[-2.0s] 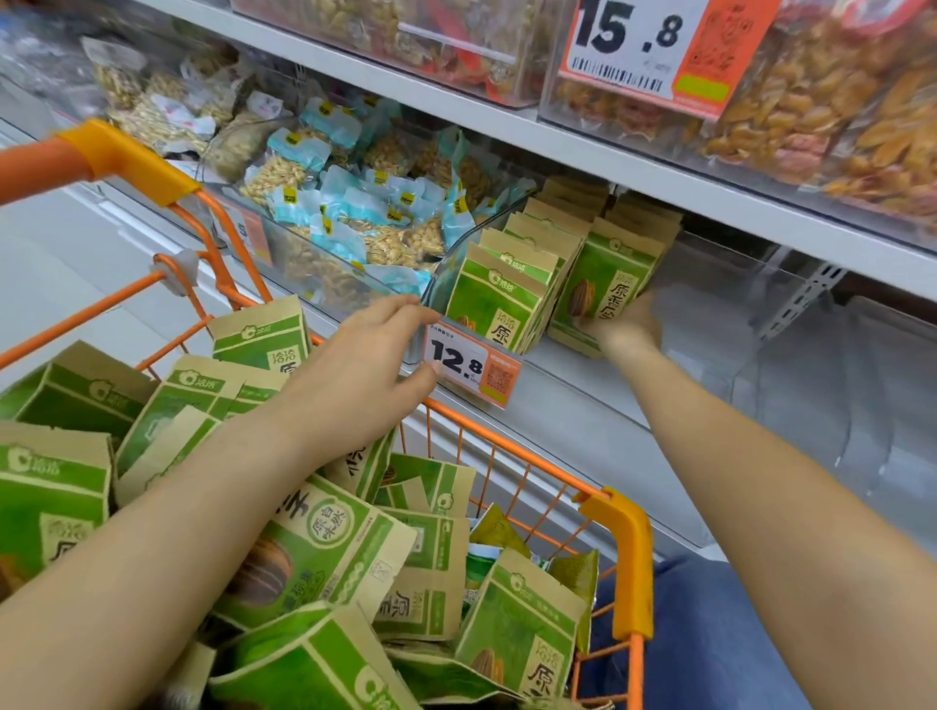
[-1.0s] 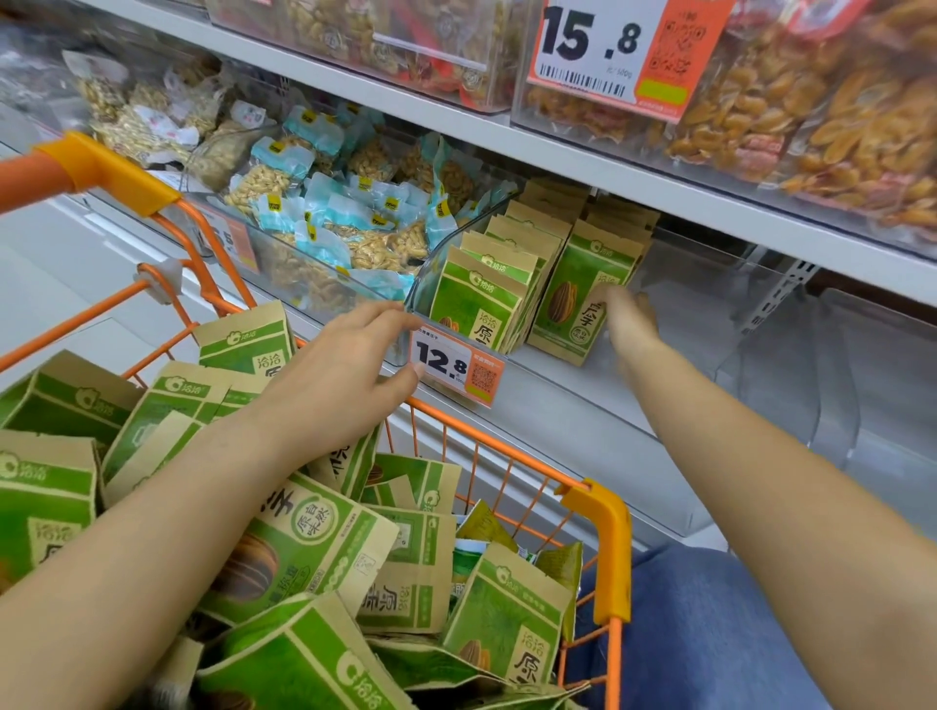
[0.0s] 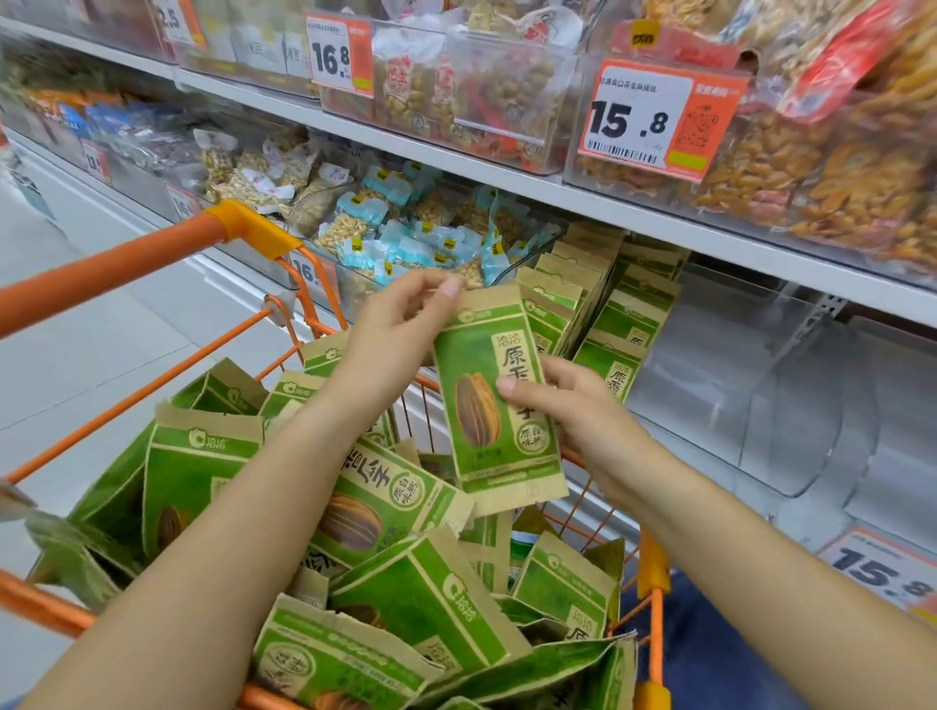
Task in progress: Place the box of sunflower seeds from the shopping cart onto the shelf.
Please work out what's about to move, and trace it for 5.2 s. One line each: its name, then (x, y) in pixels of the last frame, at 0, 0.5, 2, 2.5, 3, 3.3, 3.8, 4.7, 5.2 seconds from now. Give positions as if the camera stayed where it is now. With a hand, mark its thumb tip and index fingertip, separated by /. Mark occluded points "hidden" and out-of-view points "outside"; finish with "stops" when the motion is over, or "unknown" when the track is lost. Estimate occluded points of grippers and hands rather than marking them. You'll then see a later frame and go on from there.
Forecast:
green sunflower seed packet: (498, 398) (662, 356) (614, 326) (614, 326) (599, 385) (599, 385) (599, 385) hidden hidden
green sunflower seed packet: (378, 507) (378, 507) (378, 507) (378, 507) (378, 507) (378, 507) (444, 428) (615, 374) (602, 385)
left hand: (457, 281)/(470, 285) (467, 323)/(465, 310) (472, 349)/(475, 326) (475, 346)/(480, 326) (509, 398)/(487, 420) (505, 395)/(484, 419) (409, 278)/(367, 237) (472, 331)/(449, 298) (463, 335)/(449, 312)
right hand: (497, 387)/(490, 373) (665, 344)/(664, 351) (586, 358)/(633, 323) (587, 360)/(635, 339) (632, 336)/(672, 310) (475, 456)/(486, 481) (515, 417)/(500, 421) (614, 393)/(617, 388) (589, 389)/(596, 389)

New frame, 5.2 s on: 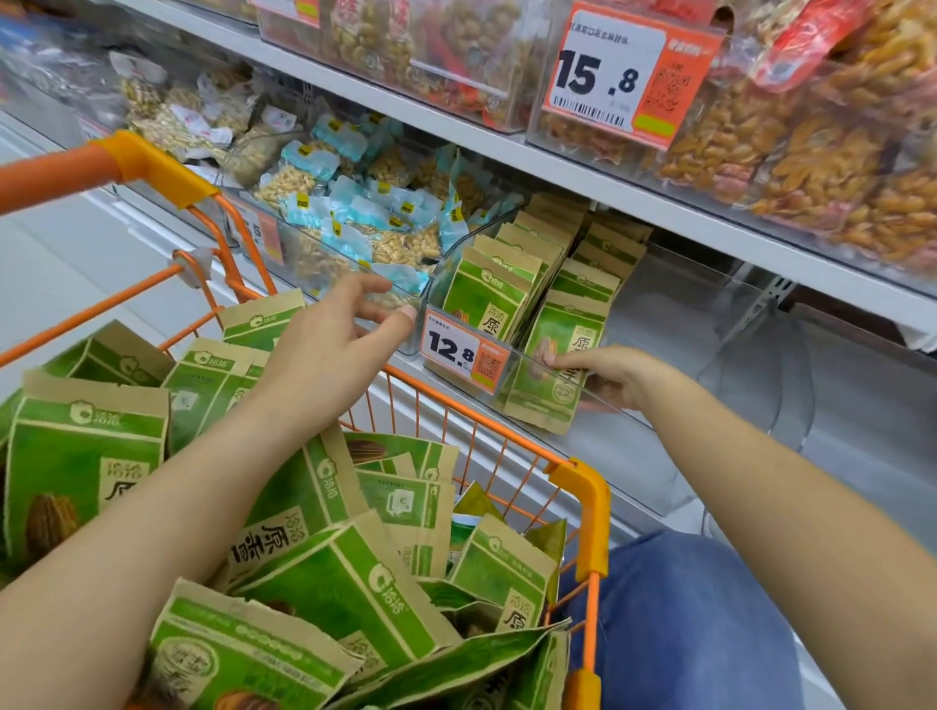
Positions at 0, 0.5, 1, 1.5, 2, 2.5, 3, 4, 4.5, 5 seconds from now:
green sunflower seed packet: (556, 362) (571, 313) (567, 306) (534, 363) (534, 363) hidden hidden hidden hidden hidden
green sunflower seed packet: (344, 603) (344, 603) (344, 603) (344, 603) (360, 546) (461, 402) (606, 287) (565, 318) stops
green sunflower seed packet: (246, 659) (246, 659) (246, 659) (246, 659) (246, 659) (246, 659) (246, 659) (255, 621) (441, 355) (584, 364)
left hand: (410, 301)/(398, 276) (409, 300)/(399, 277) (401, 309)/(396, 279) (434, 348)/(421, 377) (323, 407)/(333, 426) (435, 404)/(441, 395) (384, 347)/(409, 341) (304, 530)/(243, 524) (340, 336)/(325, 282) (516, 374)/(516, 362)
right hand: (544, 366)/(551, 366) (546, 335)/(582, 324) (537, 343)/(553, 349) (545, 319)/(558, 353) (340, 486)/(423, 504) (537, 322)/(492, 331) (606, 294)/(613, 282) (438, 386)/(414, 402) (505, 364)/(480, 339) (609, 359)/(609, 347)

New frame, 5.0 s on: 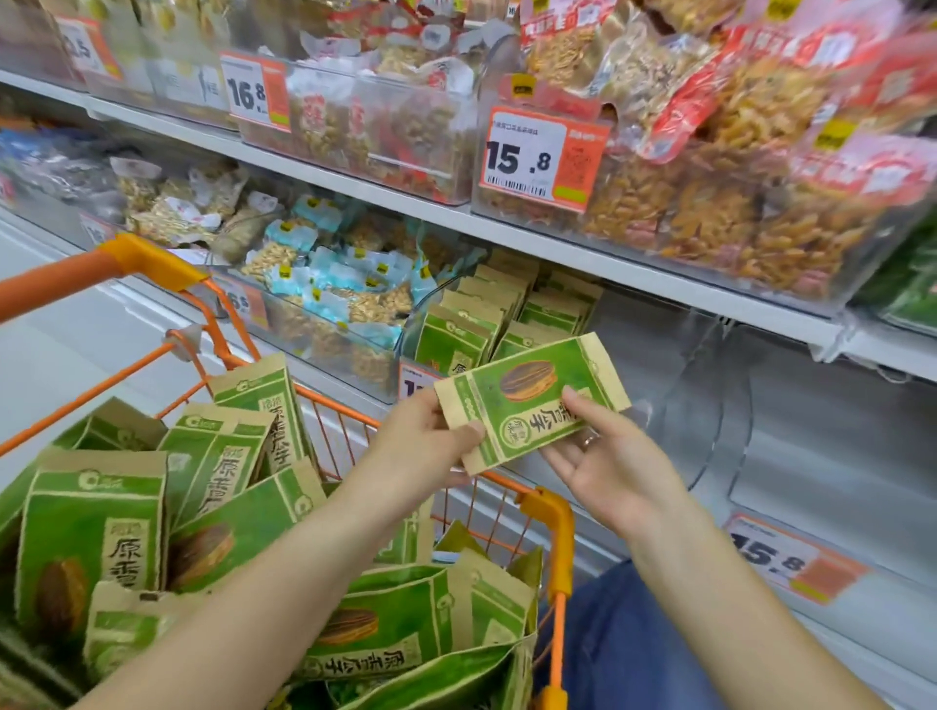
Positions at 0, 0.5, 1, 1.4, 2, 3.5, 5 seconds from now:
green sunflower seed packet: (533, 400) (559, 317) (516, 389) (512, 387) (512, 398) hidden hidden
green sunflower seed packet: (432, 676) (432, 676) (432, 676) (432, 676) (445, 691) (519, 381) (513, 374)
left hand: (473, 414)/(475, 403) (378, 332)/(376, 319) (379, 337)/(369, 317) (396, 365)/(395, 339) (457, 702)/(429, 667) (503, 350)/(506, 291) (498, 374)/(528, 313)
right hand: (556, 393)/(556, 382) (567, 321)/(586, 299) (522, 374)/(524, 367) (513, 382)/(526, 369) (532, 440)/(519, 438) (518, 389)/(532, 400) (592, 340)/(576, 349)

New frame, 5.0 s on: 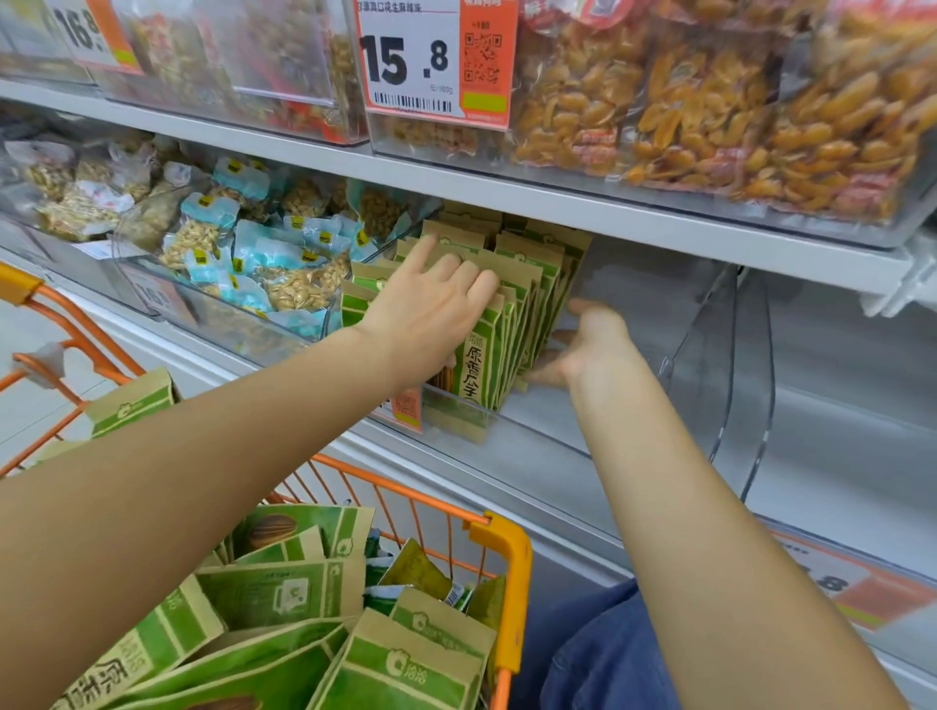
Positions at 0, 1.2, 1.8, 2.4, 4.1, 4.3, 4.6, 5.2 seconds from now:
green sunflower seed packet: (461, 359) (429, 351) hidden hidden hidden hidden hidden hidden
green sunflower seed packet: (395, 673) (416, 542) (466, 305) (457, 376) (429, 388) stops
green sunflower seed packet: (447, 627) (447, 627) (447, 627) (447, 627) (583, 336) (577, 315) (584, 315) (591, 286)
left hand: (451, 356)/(479, 277) (338, 441)/(305, 476) (407, 214)/(434, 214) (390, 316)/(419, 275) (440, 372)/(416, 309) (431, 379)/(409, 319) (422, 383)/(399, 324) (417, 396)/(403, 332)
right hand: (566, 302)/(544, 318) (406, 367)/(396, 419) (465, 309)/(475, 268) (469, 338)/(506, 345) (609, 299)/(600, 305) (612, 294)/(597, 294) (627, 295)/(615, 300) (609, 295)/(630, 291)

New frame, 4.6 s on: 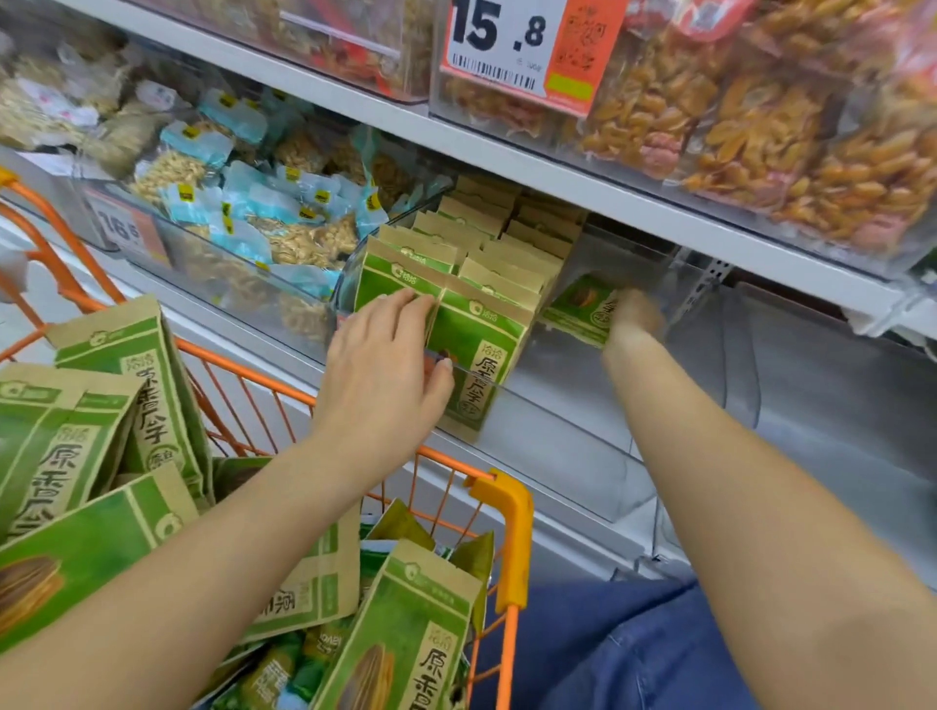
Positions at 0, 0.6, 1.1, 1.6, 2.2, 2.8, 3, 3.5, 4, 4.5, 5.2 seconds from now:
green sunflower seed packet: (586, 310) (591, 285) (592, 281) (596, 306) (596, 306) (596, 306) hidden hidden hidden hidden hidden
green sunflower seed packet: (403, 641) (403, 641) (403, 641) (403, 641) (435, 471) (616, 334) (593, 307) (595, 293) (581, 301) (587, 308) (587, 308)
green sunflower seed packet: (307, 574) (307, 574) (307, 574) (307, 574) (307, 574) (307, 574) (307, 574) (307, 574) (307, 574) (307, 574) (447, 511)
left hand: (447, 354)/(426, 293) (438, 366)/(427, 302) (444, 368)/(429, 299) (454, 529)/(430, 526) (396, 361)/(385, 366) (424, 405)/(387, 354) (419, 414)/(386, 378) (417, 422)/(378, 438) (427, 416)/(396, 398) (417, 420)/(405, 399) (456, 340)/(450, 367)
right hand: (625, 297)/(612, 300) (602, 295)/(619, 294) (611, 284)/(636, 283) (480, 432)/(454, 432) (487, 420)/(475, 368) (618, 340)/(620, 328) (602, 309)/(615, 307) (600, 309)/(628, 309) (616, 271)/(638, 261) (514, 397)/(482, 400) (462, 493)/(454, 458)

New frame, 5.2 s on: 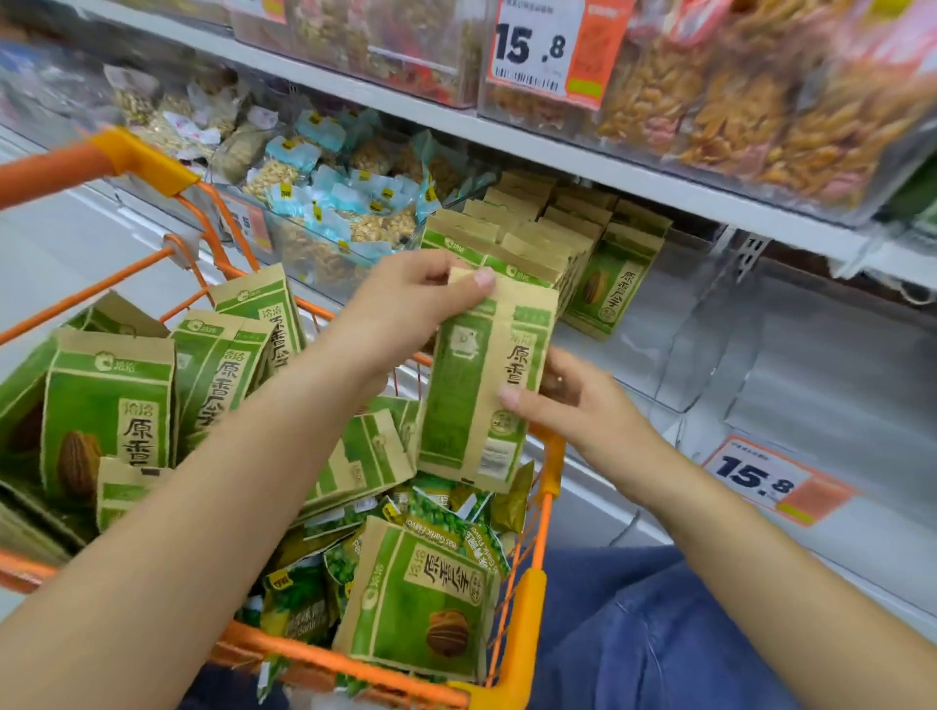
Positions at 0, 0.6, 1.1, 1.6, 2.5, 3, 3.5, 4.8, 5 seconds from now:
green sunflower seed packet: (483, 381) (642, 276) (633, 275) (611, 273) stops
small green pea snack packet: hidden hidden hidden hidden (637, 413) (823, 399) (821, 377) (814, 359) (814, 359)
orange shopping cart: (286, 439) (299, 445) (347, 450) (381, 459) (369, 459) stops
left hand: (493, 273)/(489, 297) (554, 422)/(536, 398) (536, 397)/(506, 356) (525, 387)/(505, 347) (601, 380)/(577, 390) (743, 399)/(731, 416) (760, 385)/(747, 328) (570, 535)/(572, 511) (533, 513)/(557, 456)
right hand: (495, 387)/(490, 364) (660, 268)/(653, 265) (648, 282)/(645, 266) (624, 271)/(651, 273) (669, 409)/(676, 371) (809, 398)/(794, 394) (805, 380)/(811, 372) (669, 458)/(664, 464) (655, 460)/(637, 459)

